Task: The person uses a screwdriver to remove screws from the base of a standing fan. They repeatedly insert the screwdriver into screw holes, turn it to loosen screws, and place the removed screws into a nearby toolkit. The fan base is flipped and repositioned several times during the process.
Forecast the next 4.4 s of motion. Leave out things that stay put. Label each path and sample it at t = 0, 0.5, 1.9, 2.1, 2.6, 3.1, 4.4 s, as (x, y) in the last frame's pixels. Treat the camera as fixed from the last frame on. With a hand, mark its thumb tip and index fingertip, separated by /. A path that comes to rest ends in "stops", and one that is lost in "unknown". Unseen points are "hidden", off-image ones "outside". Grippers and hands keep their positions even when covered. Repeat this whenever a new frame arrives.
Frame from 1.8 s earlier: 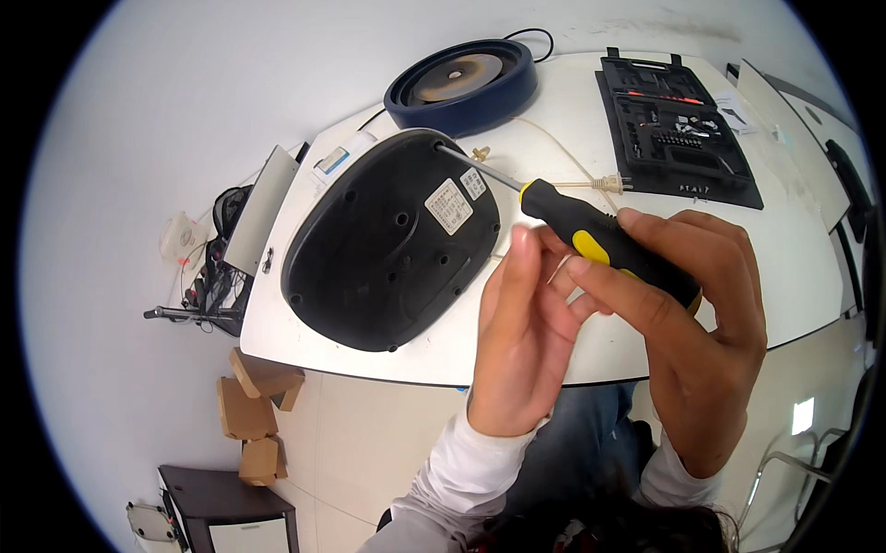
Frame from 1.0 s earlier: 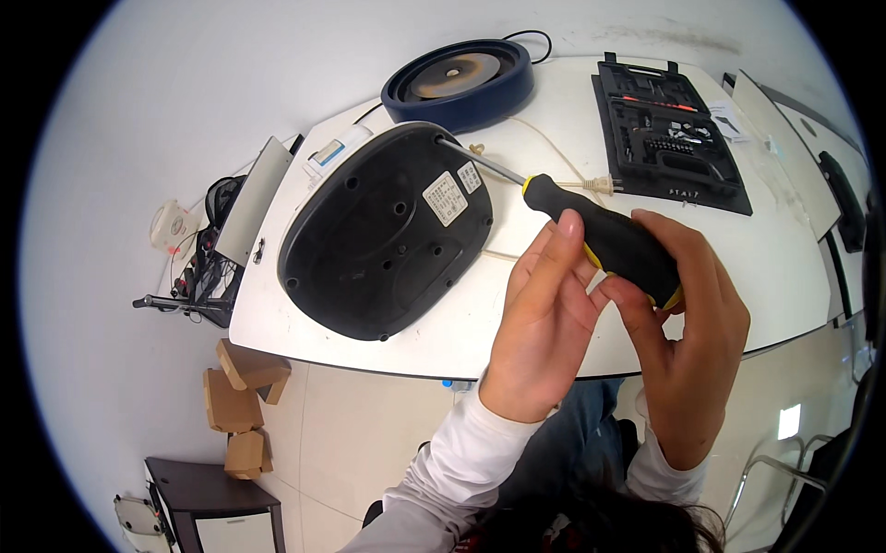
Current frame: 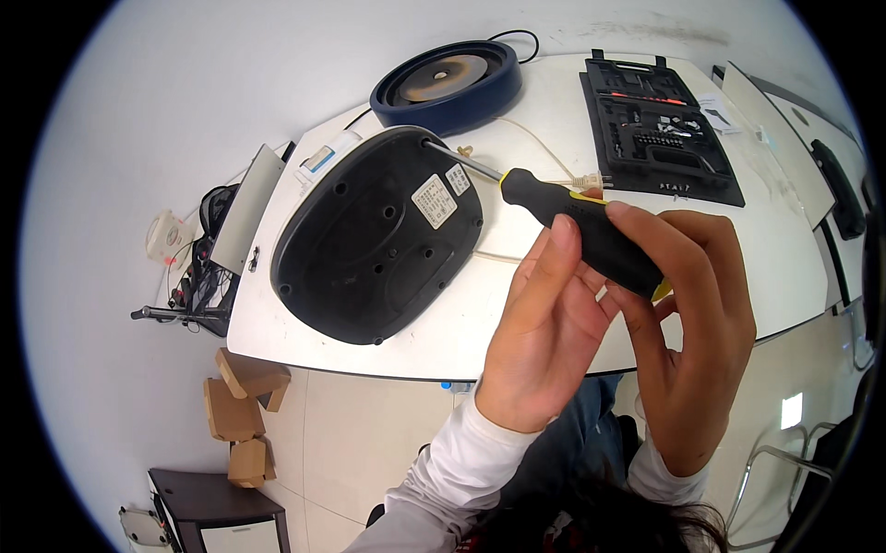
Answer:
black and yellow screwdriver: (554, 206) (551, 207) (549, 213) (554, 219) (558, 220) (548, 226) (557, 224)
left hand: (539, 222)/(597, 194) (544, 216)/(589, 182) (506, 225)/(563, 191) (512, 226)/(570, 194) (513, 228)/(568, 195) (497, 245)/(557, 195) (509, 245)/(566, 210)
right hand: (604, 286)/(637, 207) (617, 287)/(622, 238) (582, 289)/(607, 228) (591, 279)/(618, 233) (605, 284)/(625, 214) (592, 303)/(572, 249) (603, 304)/(628, 232)

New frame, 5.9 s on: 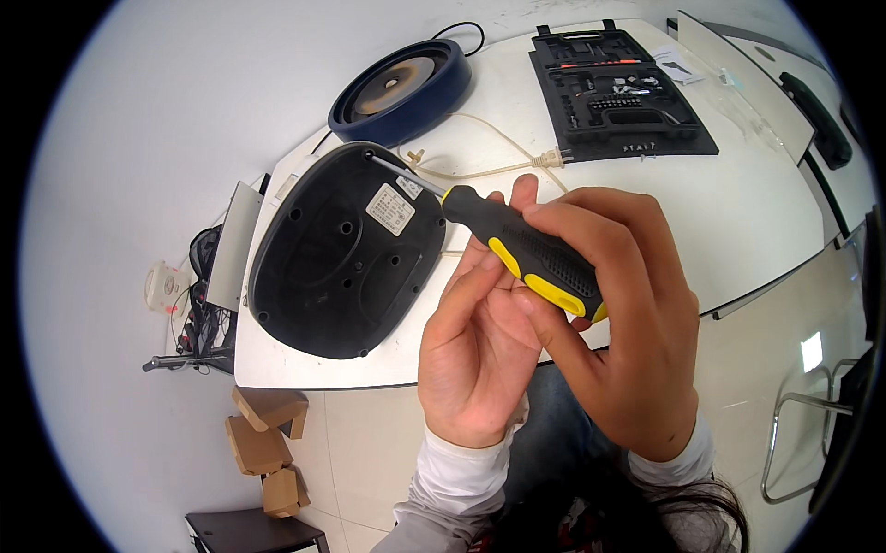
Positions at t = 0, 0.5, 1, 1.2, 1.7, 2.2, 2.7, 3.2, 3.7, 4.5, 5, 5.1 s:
black and yellow screwdriver: (496, 224) (502, 228) (527, 237) (625, 243) (748, 261) (729, 256) (718, 257) (724, 271) (755, 278) (748, 279) (748, 280) (755, 283)
small metal screw: (368, 155) (369, 159) (380, 153) (474, 123) (665, 162) (658, 167) (654, 168) hidden hidden hidden hidden hidden
left hand: (468, 259)/(500, 195) (484, 261)/(505, 193) (519, 270)/(534, 202) (563, 307)/(571, 243) (604, 238)/(610, 198) (632, 171)/(640, 162) (636, 169)/(640, 165) (637, 167)/(640, 165) (641, 166)/(643, 158) (642, 159)/(644, 148) (637, 165)/(646, 145) (631, 178)/(642, 157)
right hand: (544, 292)/(546, 218) (556, 296)/(553, 233) (589, 310)/(596, 258) (665, 323)/(702, 280) (763, 308)/(783, 289) (746, 294)/(759, 278) (733, 298)/(748, 284) (760, 300)/(755, 302) (789, 313)/(783, 310) (784, 313)/(779, 308) (787, 314)/(781, 307) (797, 319)/(788, 308)

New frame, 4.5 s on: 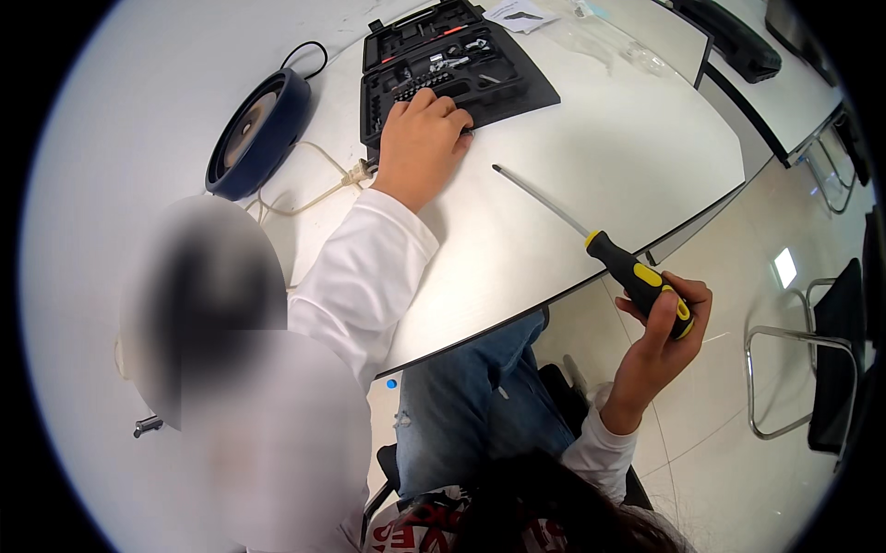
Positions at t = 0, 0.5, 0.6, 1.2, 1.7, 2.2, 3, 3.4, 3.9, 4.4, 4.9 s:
black and yellow screwdriver: (606, 250) (612, 249) (629, 249) (573, 255) (475, 298) (378, 352) (347, 369) (217, 400) (197, 413) (181, 427) (186, 420)
black oval fan base: (273, 273) (273, 273) (273, 273) (235, 292) (243, 289) (246, 288) (227, 300) (212, 313) (215, 316) (219, 320) (224, 328)
left hand: (466, 137)/(466, 124) (456, 146)/(461, 121) (444, 165)/(451, 138) (186, 361)/(141, 345) (192, 361)/(154, 351) (196, 364)/(156, 352) (164, 377)/(146, 358) (153, 388)/(137, 370) unknown
right hand: (667, 288)/(668, 277) (678, 285)/(675, 273) (699, 288)/(690, 270) (658, 285)/(646, 246) (553, 315)/(545, 265) (438, 369)/(441, 318) (402, 419)/(417, 353) (262, 466)/(258, 410) (241, 465)/(215, 431) (224, 475)/(188, 442) (231, 472)/(196, 430)

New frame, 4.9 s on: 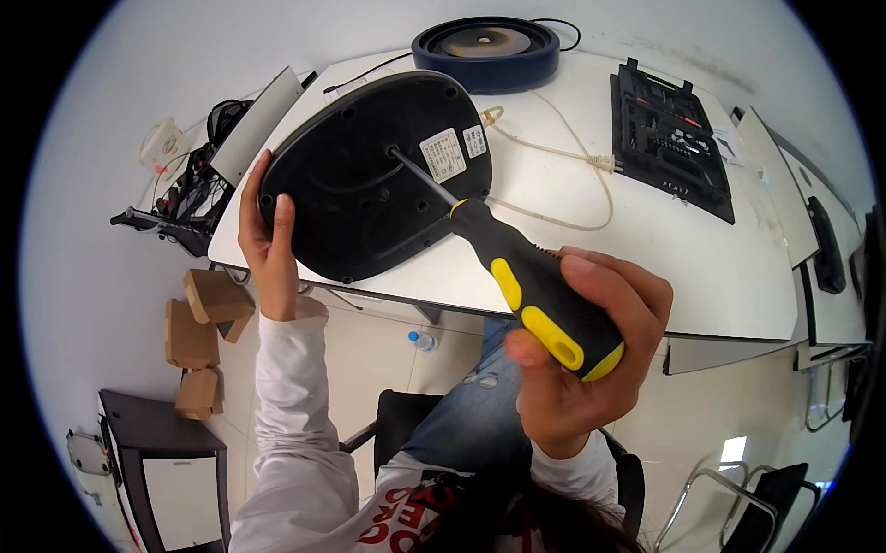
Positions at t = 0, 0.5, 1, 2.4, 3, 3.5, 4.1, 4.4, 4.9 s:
black and yellow screwdriver: (490, 238) (504, 270) (483, 283) (498, 270) (479, 277) (483, 276) (475, 278) (477, 282) (455, 290)
black oval fan base: (377, 177) (387, 184) (383, 181) (426, 189) stops
left hand: (286, 191)/(265, 154) (297, 202)/(274, 164) (291, 198)/(271, 160) (392, 290)/(442, 268) (399, 275)/(491, 277) (403, 298)/(494, 268) (408, 298)/(494, 252) (412, 304)/(491, 279) (389, 317)/(472, 266)
right hand: (475, 345)/(567, 264) (497, 353)/(556, 304) (445, 363)/(529, 316) (494, 353)/(503, 328) (463, 383)/(550, 309) (450, 402)/(532, 324) (460, 396)/(506, 358) (466, 396)/(540, 328) (466, 376)/(487, 348)

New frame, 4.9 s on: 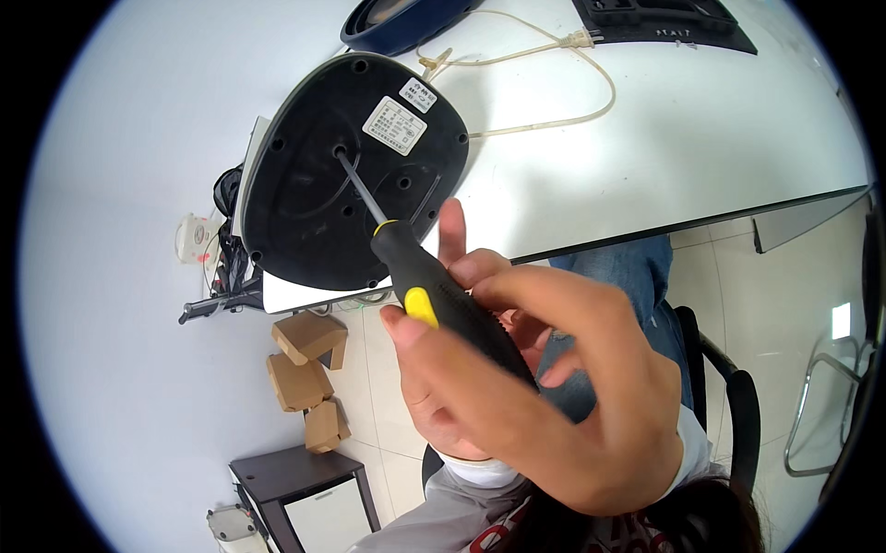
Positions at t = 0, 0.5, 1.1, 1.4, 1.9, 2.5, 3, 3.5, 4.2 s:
black and yellow screwdriver: (413, 265) (419, 248) (423, 255) (412, 275) (429, 260) (427, 266) (434, 264) (437, 261) (435, 257)
left hand: (369, 317)/(442, 224) (375, 315)/(459, 214) (418, 339)/(469, 260) (416, 340)/(474, 258) (430, 334)/(476, 253) (393, 332)/(447, 238) (411, 331)/(445, 239) (416, 333)/(442, 235) (415, 323)/(437, 225)
right hand: (462, 361)/(434, 335) (461, 322)/(421, 349) (489, 362)/(471, 326) (450, 363)/(432, 340) (469, 372)/(454, 349) (494, 377)/(451, 353) (474, 339)/(464, 371) (490, 345)/(463, 366) (476, 322)/(453, 372)

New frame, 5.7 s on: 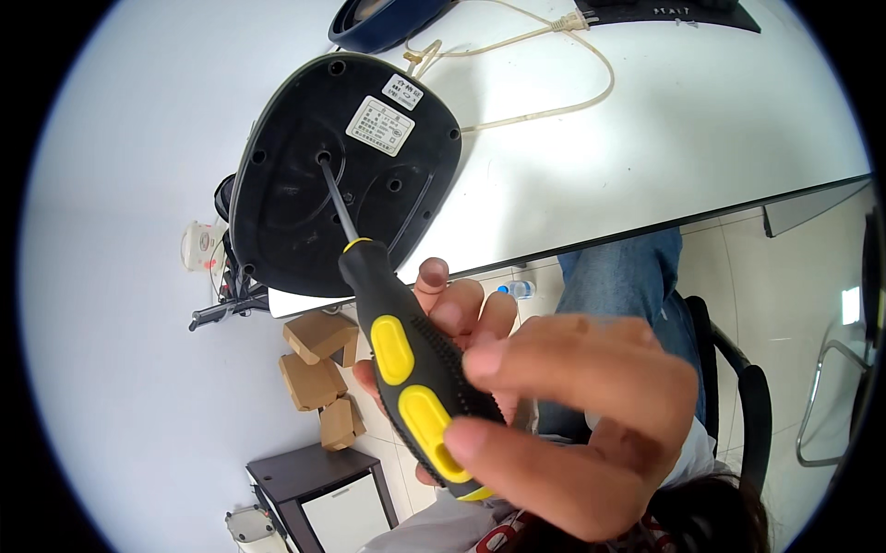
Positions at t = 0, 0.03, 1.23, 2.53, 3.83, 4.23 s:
black and yellow screwdriver: (382, 297) (383, 295) (390, 292) (410, 297) (423, 301) (422, 306)
left hand: (332, 362)/(422, 276) (328, 372)/(417, 281) (350, 356)/(419, 264) (381, 379)/(438, 276) (365, 354)/(437, 244) (396, 375)/(424, 277)
right hand: (401, 414)/(406, 453) (413, 425)/(412, 460) (376, 416)/(377, 429) (428, 416)/(460, 386) (457, 441)/(439, 413) (440, 455)/(511, 326)

